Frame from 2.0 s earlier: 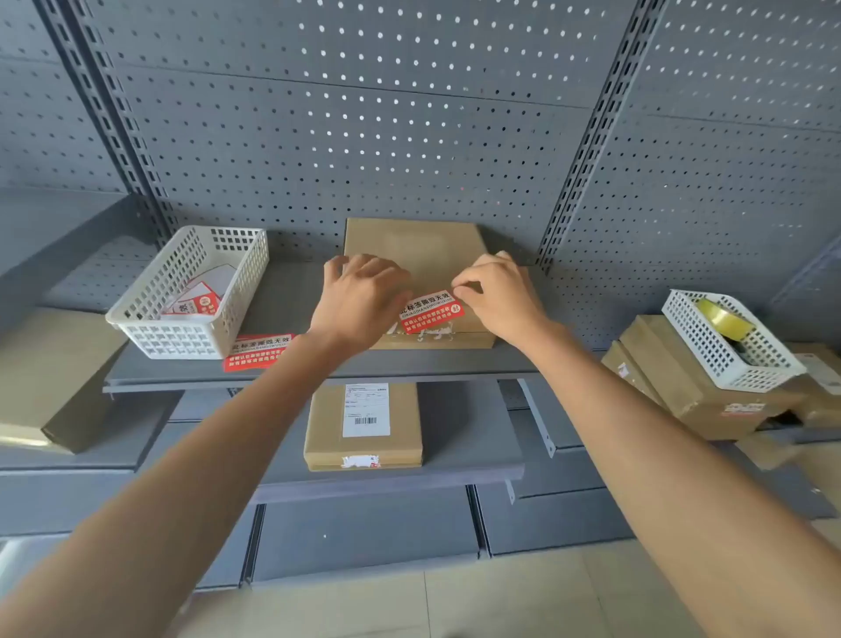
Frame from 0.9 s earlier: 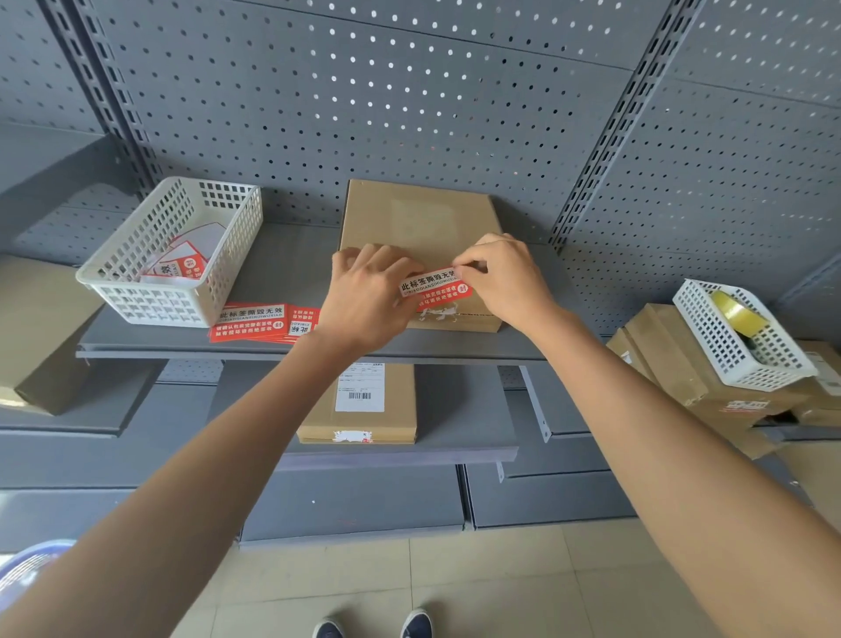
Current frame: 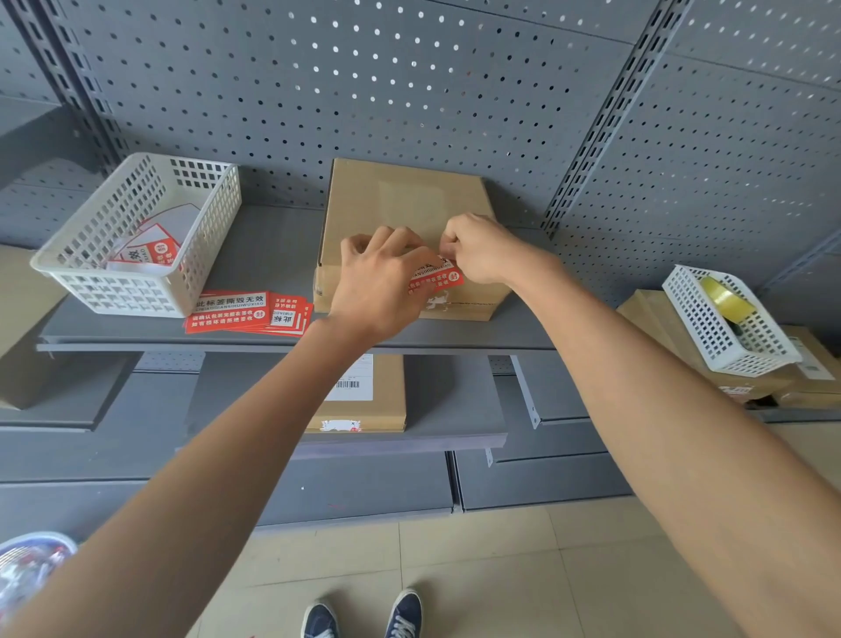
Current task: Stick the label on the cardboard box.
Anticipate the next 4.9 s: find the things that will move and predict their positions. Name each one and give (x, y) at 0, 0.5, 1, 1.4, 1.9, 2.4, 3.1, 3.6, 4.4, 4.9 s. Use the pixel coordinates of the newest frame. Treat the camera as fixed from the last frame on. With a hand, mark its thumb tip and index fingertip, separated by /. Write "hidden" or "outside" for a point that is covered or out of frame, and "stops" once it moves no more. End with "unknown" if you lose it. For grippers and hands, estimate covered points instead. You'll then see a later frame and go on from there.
left hand: (429, 284)/(431, 263) (433, 284)/(428, 265) (435, 282)/(432, 260) (436, 281)/(430, 263) (434, 253)/(430, 249) (429, 244)/(431, 252) (437, 242)/(428, 246) (432, 241)/(426, 245) (435, 244)/(424, 250) (416, 256)/(413, 249)
right hand: (454, 247)/(444, 259) (461, 250)/(444, 254) (465, 249)/(446, 254) (443, 247)/(441, 256) (457, 247)/(447, 256) (443, 255)/(445, 251) (441, 250)/(444, 256) (443, 256)/(447, 260) (429, 255)/(433, 253) (435, 253)/(437, 257)

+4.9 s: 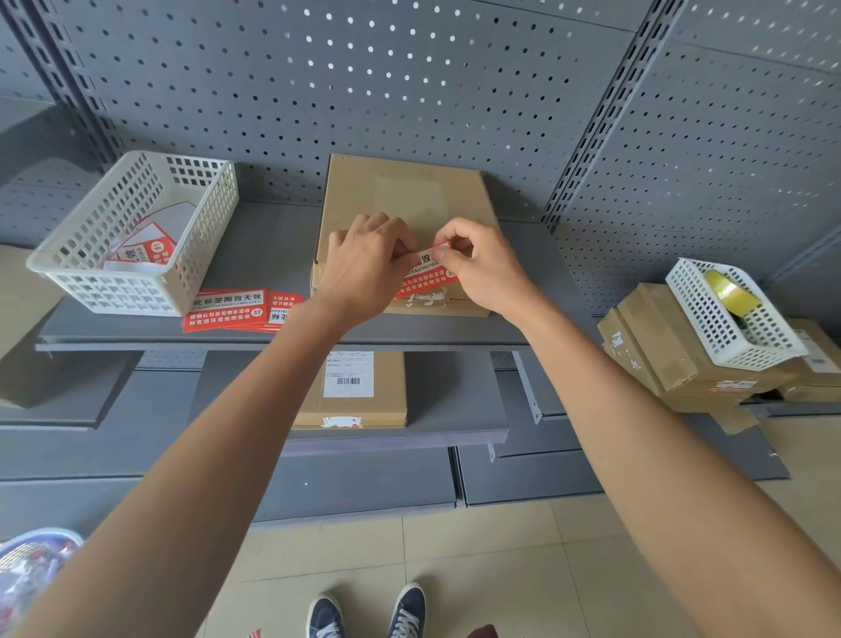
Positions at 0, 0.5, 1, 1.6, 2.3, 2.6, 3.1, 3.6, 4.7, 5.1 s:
red and white label: (426, 272) (424, 275) (422, 274) (418, 275) (412, 276) (413, 276) (413, 278) stops
left hand: (412, 252)/(410, 245) (410, 252)/(412, 252) (403, 261)/(396, 257) (400, 263)/(397, 258) (387, 269)/(379, 259) (388, 265)/(379, 260) (387, 266)/(380, 261) (386, 265)/(383, 262) (384, 274)/(381, 268) (383, 273)/(381, 269)
right hand: (432, 248)/(434, 253) (422, 252)/(427, 250) (427, 251)/(431, 252) (420, 256)/(420, 243) (422, 257)/(417, 262) (422, 260)/(419, 263) (422, 260)/(419, 263) (415, 271)/(419, 251) (410, 271)/(408, 259) (410, 274)/(407, 267)

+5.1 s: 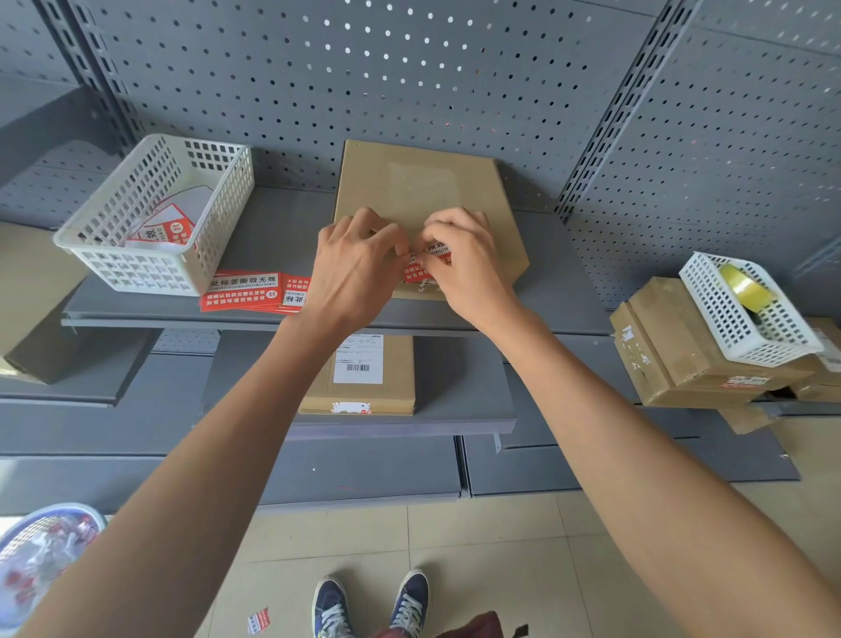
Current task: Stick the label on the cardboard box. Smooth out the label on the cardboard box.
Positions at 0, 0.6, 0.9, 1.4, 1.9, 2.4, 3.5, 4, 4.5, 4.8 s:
red and white label: (419, 264) (422, 266) (432, 263) (436, 261) (438, 263) (439, 262) (433, 243) (445, 231) (440, 281) (439, 280)
left hand: (397, 257)/(394, 254) (401, 260)/(398, 257) (404, 261)/(399, 255) (440, 253)/(430, 237) (430, 250)/(429, 240) (432, 250)/(428, 236) (418, 239)/(409, 229) (410, 223)/(407, 236) (412, 277)/(408, 282) (411, 278)/(407, 286)
right hand: (423, 259)/(420, 252) (425, 261)/(420, 256) (449, 259)/(449, 244) (451, 256)/(452, 257) (466, 257)/(472, 240) (469, 258)/(471, 262) (470, 242)/(472, 246) (486, 241)/(483, 242) (474, 284)/(470, 288) (472, 283)/(468, 288)

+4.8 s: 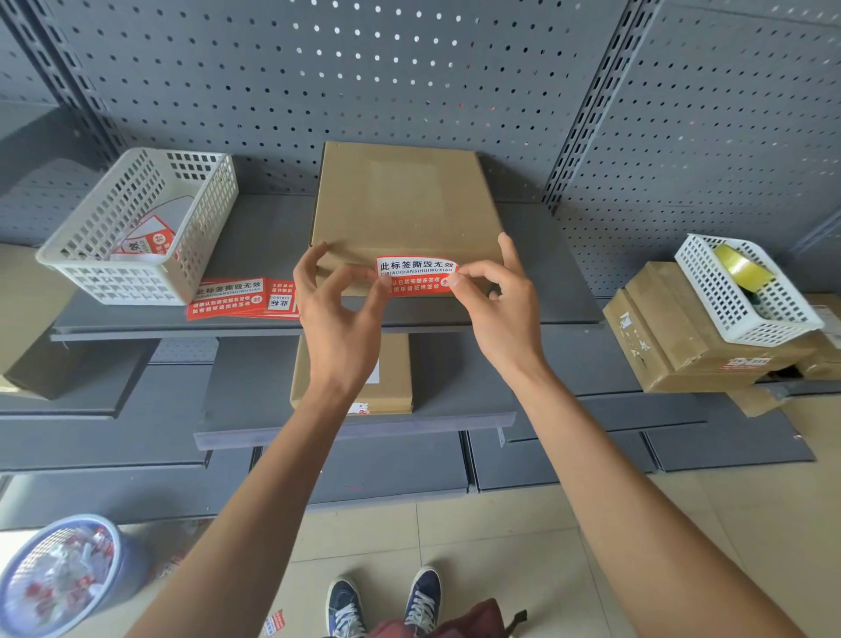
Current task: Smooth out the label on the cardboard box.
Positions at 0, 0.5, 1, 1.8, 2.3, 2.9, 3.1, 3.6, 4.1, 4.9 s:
red and white label: (418, 276) (425, 221) (421, 186) (420, 175) stops
flat brown cardboard box: (407, 216) (412, 190) (417, 182) (419, 171) (420, 169) (422, 171) (422, 171) (421, 173) stops
left hand: (389, 276)/(385, 284) (395, 227)/(392, 229) (387, 175)/(387, 199) (387, 155)/(382, 180) (386, 154)/(382, 177) (385, 156)/(377, 183) (387, 156)/(375, 183) (389, 158)/(367, 178) (409, 140)/(368, 174) (383, 142)/(371, 171)
right hand: (452, 277)/(448, 283) (462, 222)/(460, 230) (457, 183)/(457, 203) (453, 168)/(454, 191) (453, 165)/(456, 188) (450, 163)/(454, 188) (450, 166)/(459, 185) (437, 153)/(482, 130) (415, 138)/(479, 126) (443, 142)/(481, 128)

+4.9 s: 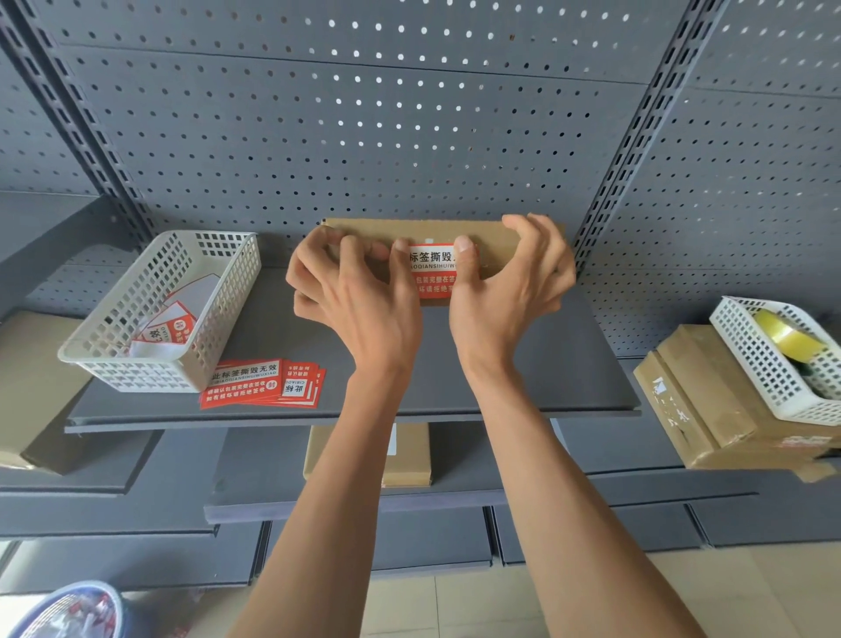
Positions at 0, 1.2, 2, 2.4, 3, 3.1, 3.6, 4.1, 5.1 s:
left hand: (402, 239)/(390, 266) (386, 246)/(380, 250) (403, 247)/(382, 247) (399, 249)/(383, 247) (402, 256)/(380, 243) (395, 255)/(378, 243) (430, 264)/(380, 240) (419, 268)/(379, 244) (433, 285)/(380, 240)
right hand: (463, 237)/(503, 222) (483, 236)/(500, 227) (473, 239)/(502, 226) (490, 242)/(502, 226) (479, 242)/(500, 225) (484, 244)/(496, 225) (449, 254)/(495, 215) (474, 251)/(489, 219) (435, 280)/(488, 215)

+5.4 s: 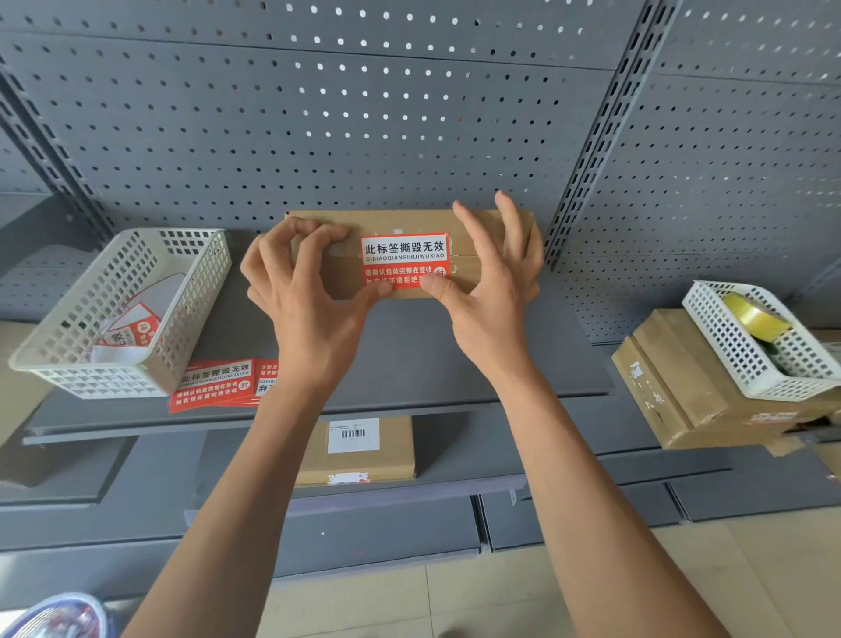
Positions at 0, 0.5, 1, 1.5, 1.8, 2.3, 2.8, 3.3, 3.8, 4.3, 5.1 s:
left hand: (395, 282)/(350, 234) (376, 274)/(348, 239) (387, 232)/(351, 240) (357, 231)/(354, 236) (364, 246)/(351, 232) (374, 291)/(349, 234) (407, 286)/(356, 235) (386, 293)/(352, 238) (371, 288)/(357, 240) (393, 230)/(349, 249) (372, 231)/(347, 250)
right hand: (422, 274)/(457, 208) (452, 275)/(455, 215) (405, 230)/(453, 211) (451, 237)/(458, 210) (452, 242)/(457, 209) (453, 284)/(458, 213) (399, 285)/(454, 213) (424, 288)/(457, 217) (459, 284)/(457, 222) (401, 228)/(459, 218) (435, 229)/(460, 220)

